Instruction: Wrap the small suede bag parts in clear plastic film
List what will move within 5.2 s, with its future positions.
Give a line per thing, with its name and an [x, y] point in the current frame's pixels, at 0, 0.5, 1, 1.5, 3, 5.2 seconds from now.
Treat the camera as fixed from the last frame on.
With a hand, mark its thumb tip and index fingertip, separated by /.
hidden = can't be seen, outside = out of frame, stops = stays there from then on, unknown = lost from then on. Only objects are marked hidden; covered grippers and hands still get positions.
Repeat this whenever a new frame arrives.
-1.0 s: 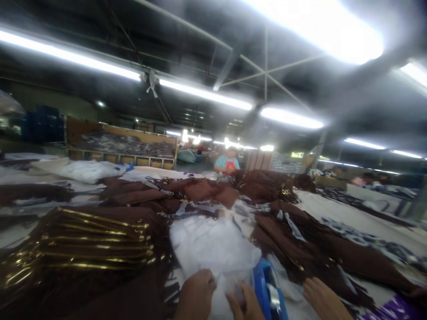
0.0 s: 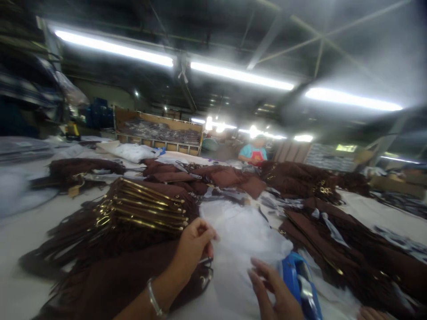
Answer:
clear plastic film sleeve: [219, 258] [181, 271] hidden hidden hidden outside
brown fringed suede bag: [123, 284] [123, 284] [123, 284] [123, 284] [78, 311] [98, 314]
left hand: [216, 229]/[209, 234] [181, 250]/[180, 257] outside unknown
right hand: [251, 276]/[250, 262] [176, 305]/[178, 309] unknown

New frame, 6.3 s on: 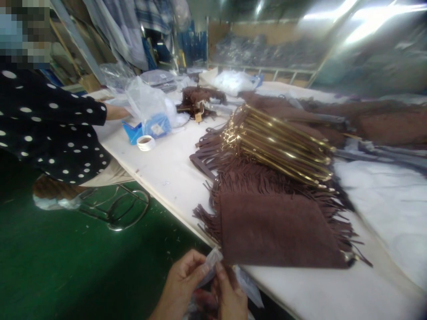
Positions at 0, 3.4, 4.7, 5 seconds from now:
clear plastic film sleeve: [209, 266] [215, 268] [199, 284] [201, 283]
left hand: [210, 265]/[208, 269] [212, 271]/[207, 272] [206, 306]/[207, 281] [207, 304]/[208, 283]
right hand: [219, 261]/[213, 269] [215, 292]/[205, 292] [216, 278]/[210, 257] [216, 280]/[210, 257]

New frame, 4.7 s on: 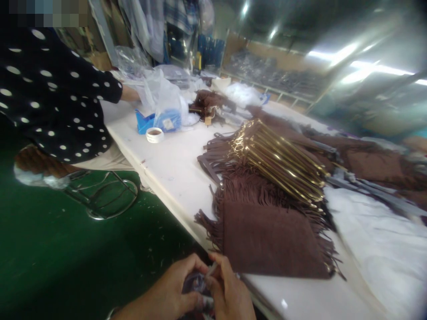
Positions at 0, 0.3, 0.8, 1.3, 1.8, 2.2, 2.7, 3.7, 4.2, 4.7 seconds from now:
clear plastic film sleeve: [199, 282] [200, 281] [202, 281] [204, 280] [199, 293] [197, 291] [211, 271] [202, 285] [206, 298] [197, 309]
brown fringed suede bag: [270, 238] [272, 240] [272, 239] [270, 239] [272, 239] [273, 241] [275, 241] [279, 242] [276, 243] [274, 247]
left hand: [207, 303]/[208, 279] [208, 301]/[209, 281] [204, 267]/[201, 278] [208, 266]/[207, 273] [209, 268]/[208, 275] [210, 272]/[209, 275] [203, 281]/[212, 282] [212, 270]/[204, 275] [211, 285]/[213, 284] [215, 278]/[218, 283]
right hand: [214, 278]/[209, 257] [213, 280]/[209, 258] [217, 284]/[211, 253] [216, 280]/[220, 257] [217, 280]/[219, 276] [211, 283]/[206, 285] [214, 268]/[206, 283] unknown

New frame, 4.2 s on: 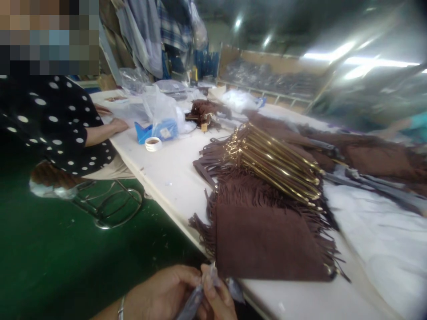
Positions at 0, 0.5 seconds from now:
clear plastic film sleeve: [197, 298] [190, 310]

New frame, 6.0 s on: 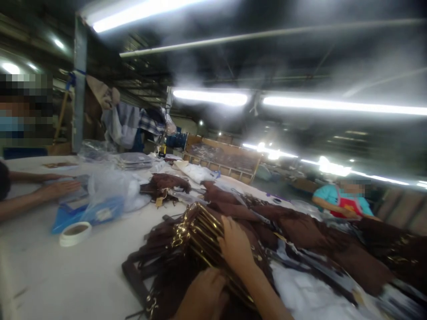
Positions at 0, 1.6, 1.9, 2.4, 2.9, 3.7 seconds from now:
brown fringed suede bag: [193, 284] outside outside outside outside outside
left hand: [225, 287]/[229, 268] outside/[211, 299] outside outside unknown
right hand: [225, 239]/[224, 219] [217, 236]/[216, 217] [204, 307]/[203, 280] outside unknown

